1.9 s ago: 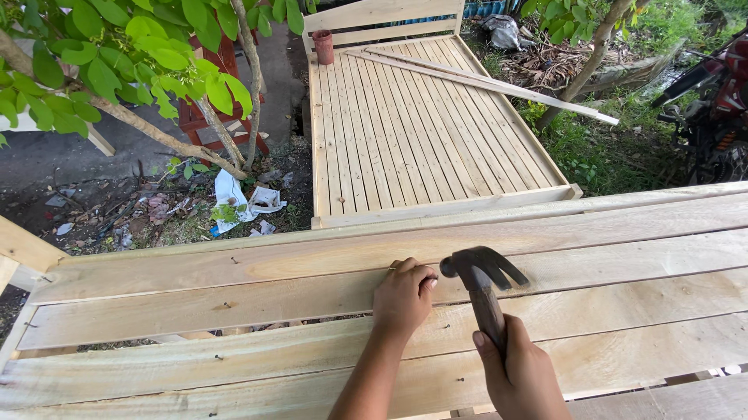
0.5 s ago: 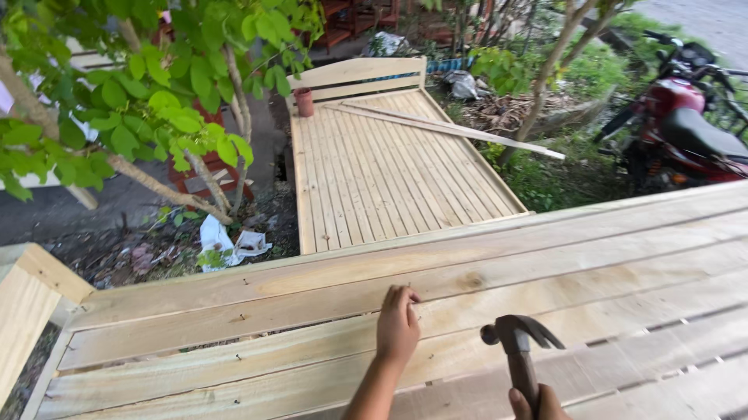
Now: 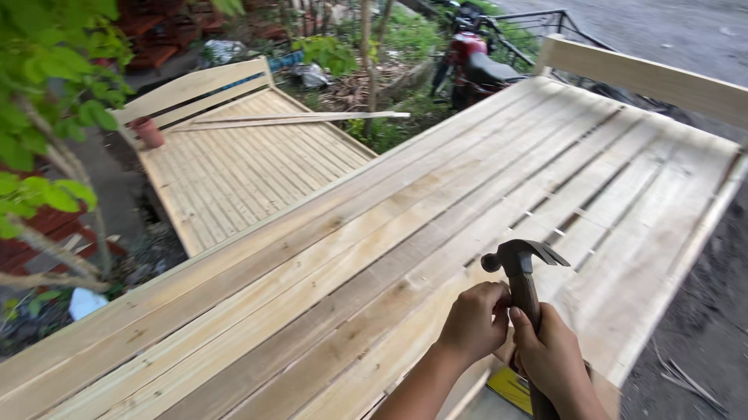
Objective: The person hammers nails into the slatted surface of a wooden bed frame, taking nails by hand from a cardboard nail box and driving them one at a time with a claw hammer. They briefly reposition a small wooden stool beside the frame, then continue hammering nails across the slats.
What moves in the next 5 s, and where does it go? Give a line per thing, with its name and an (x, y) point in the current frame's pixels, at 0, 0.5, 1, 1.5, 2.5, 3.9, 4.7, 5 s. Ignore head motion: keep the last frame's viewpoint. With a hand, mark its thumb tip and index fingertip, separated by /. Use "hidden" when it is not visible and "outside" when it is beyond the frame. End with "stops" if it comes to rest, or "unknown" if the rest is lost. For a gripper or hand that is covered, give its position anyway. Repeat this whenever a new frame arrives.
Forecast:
claw hammer with wooden handle: (525, 297) (652, 413) outside (624, 419) (416, 308) (314, 229) stops
small steel nail: hidden hidden hidden hidden (380, 296) hidden hidden (278, 235)
left hand: (503, 310)/(503, 309) (534, 396)/(530, 390) (526, 374)/(521, 362) (520, 371)/(520, 358) (388, 303)/(391, 306) (252, 255)/(243, 243) (261, 226)/(260, 227) (269, 225)/(269, 229)
right hand: (512, 310)/(518, 328) outside outside outside (402, 323)/(415, 321) (310, 229)/(307, 234) stops

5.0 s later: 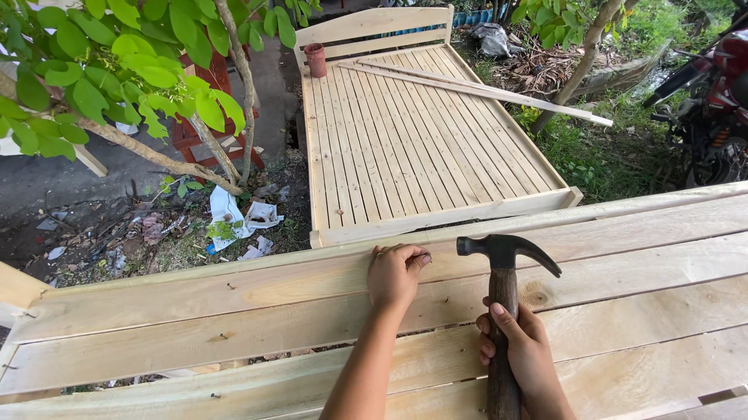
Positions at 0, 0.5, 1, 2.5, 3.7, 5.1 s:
claw hammer with wooden handle: (503, 301) (494, 299) (471, 281) (504, 296) outside outside
left hand: (429, 254)/(426, 257) (429, 255)/(426, 254) (431, 260)/(427, 259) (405, 261)/(411, 251) outside outside
right hand: (496, 304)/(485, 304) (484, 312)/(478, 307) (455, 296)/(467, 295) (490, 315)/(508, 316) outside outside

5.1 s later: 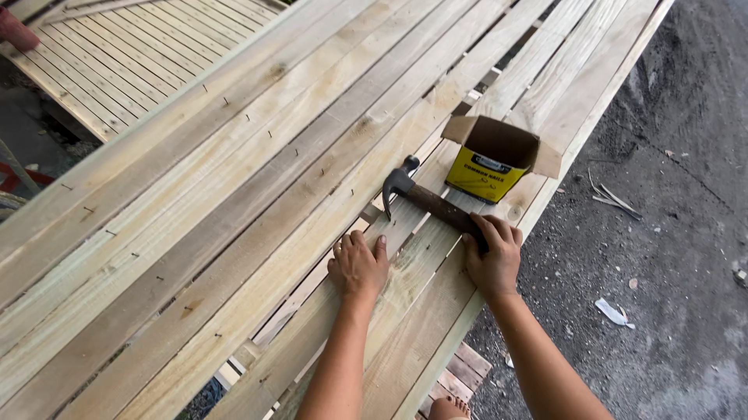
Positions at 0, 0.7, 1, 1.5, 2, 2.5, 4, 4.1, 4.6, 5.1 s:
claw hammer with wooden handle: (435, 205) (441, 208) (476, 296) hidden hidden hidden hidden hidden hidden hidden
small plain wooden slatted stool: (458, 376) (458, 376) (458, 376) (458, 376) (458, 376) (458, 376) (501, 252) (509, 245) (518, 237) (511, 228)
left hand: (383, 239)/(361, 242) (399, 224)/(371, 189) (452, 297)/(423, 274) (436, 388)/(414, 385) (428, 407)/(407, 391) (443, 387)/(423, 374) (525, 257)/(499, 247) (527, 251)/(502, 242) (513, 254)/(494, 265) (503, 255)/(483, 263)
right hand: (466, 237)/(473, 215) (472, 221)/(480, 191) (478, 302)/(495, 282) (498, 334)/(523, 314) (492, 352)/(500, 330) (472, 352)/(460, 324) (519, 236)/(518, 231) (526, 228)/(525, 225) (527, 226)/(531, 213) (518, 223)/(525, 203)

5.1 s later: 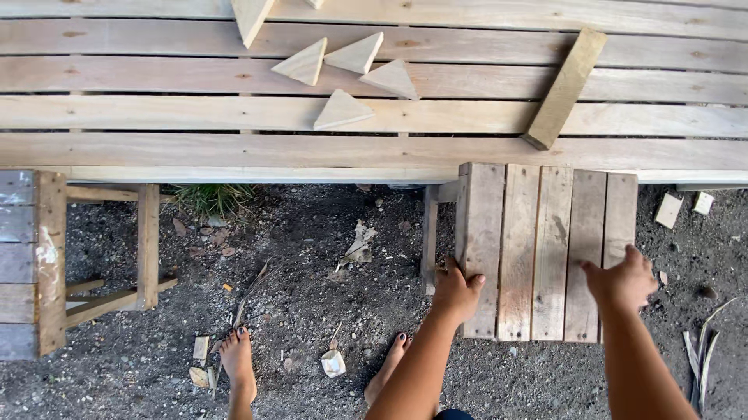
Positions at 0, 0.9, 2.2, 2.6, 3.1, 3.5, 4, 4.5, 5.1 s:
small plain wooden slatted stool: (546, 253) (532, 246) (532, 246) (532, 246) (532, 246) (532, 246) (532, 246) hidden hidden
small paint-spattered wooden stool: (23, 264) outside (368, 251) (366, 257) (373, 257) (373, 257) hidden hidden hidden
left hand: (487, 272)/(444, 246) (7, 328)/outside (308, 247)/(287, 243) (317, 248)/(296, 249) (326, 250)/(279, 213) (495, 195)/(567, 41) unknown
right hand: (574, 261)/(633, 247) outside/(72, 239) (431, 259)/(433, 263) (386, 291)/(428, 253) (394, 291)/(415, 237) outside unknown

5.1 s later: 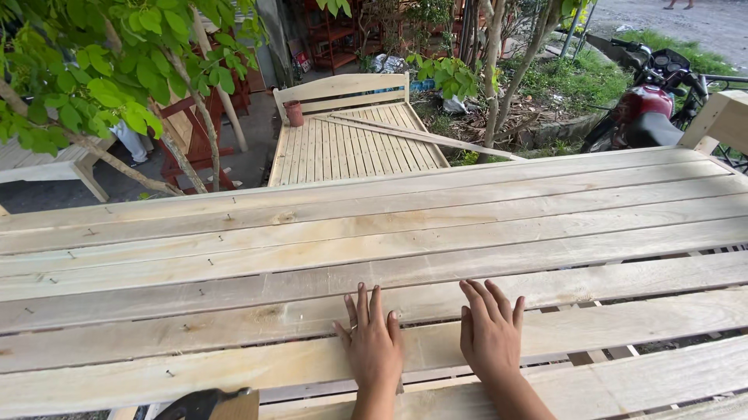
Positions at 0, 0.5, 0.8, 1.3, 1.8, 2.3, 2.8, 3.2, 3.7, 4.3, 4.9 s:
claw hammer with wooden handle: (193, 408) (193, 408) (193, 408) (193, 408) outside (245, 393) (500, 297) (641, 346) (634, 361) (634, 328) (499, 398)
yellow and black cardboard nail box: (237, 408) (237, 408) (237, 408) (237, 408) (237, 408) (375, 337) (534, 284) (538, 277) stops
left hand: (392, 315)/(374, 289) (390, 317)/(370, 290) (387, 316)/(371, 295) (358, 324)/(342, 291) outside/(175, 416) (265, 396)/(240, 417) (525, 297)/(519, 306) (694, 384)/(624, 352) (516, 302)/(509, 302) (533, 269)/(518, 266) (374, 378)/(372, 375)
right hand: (466, 309)/(463, 283) (446, 319)/(445, 289) (433, 315)/(435, 289) (429, 305)/(426, 283) (282, 361)/(299, 356) (401, 313)/(404, 304) (558, 256)/(576, 250) (633, 314)/(611, 317) (615, 333)/(613, 342) (615, 302)/(611, 301) (467, 412)/(486, 395)

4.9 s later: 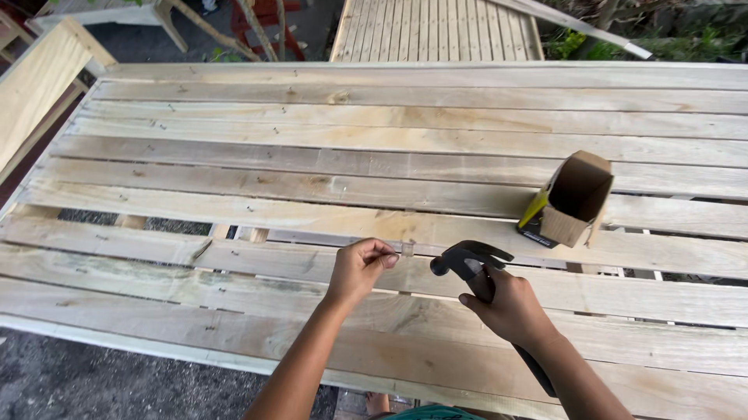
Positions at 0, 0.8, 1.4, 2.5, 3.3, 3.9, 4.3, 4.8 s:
claw hammer with wooden handle: (493, 294) (471, 311) (476, 302) (467, 385) (450, 384) (529, 300) (664, 302) (671, 317)
small steel nail: (392, 254) (402, 358) (407, 359) (403, 354) (404, 358) (404, 361) hidden hidden
left hand: (396, 257)/(395, 254) (409, 367)/(407, 359) (413, 369)/(408, 360) (415, 366)/(410, 357) (384, 329)/(385, 292) (430, 273)/(431, 249) (563, 209)/(580, 208) (544, 222)/(551, 221)
right hand: (464, 297)/(484, 290) (453, 310)/(467, 308) (457, 303)/(471, 301) (454, 398)/(460, 379) (444, 396)/(448, 376) (513, 303)/(531, 287) (634, 268)/(637, 288) (638, 285)/(636, 302)

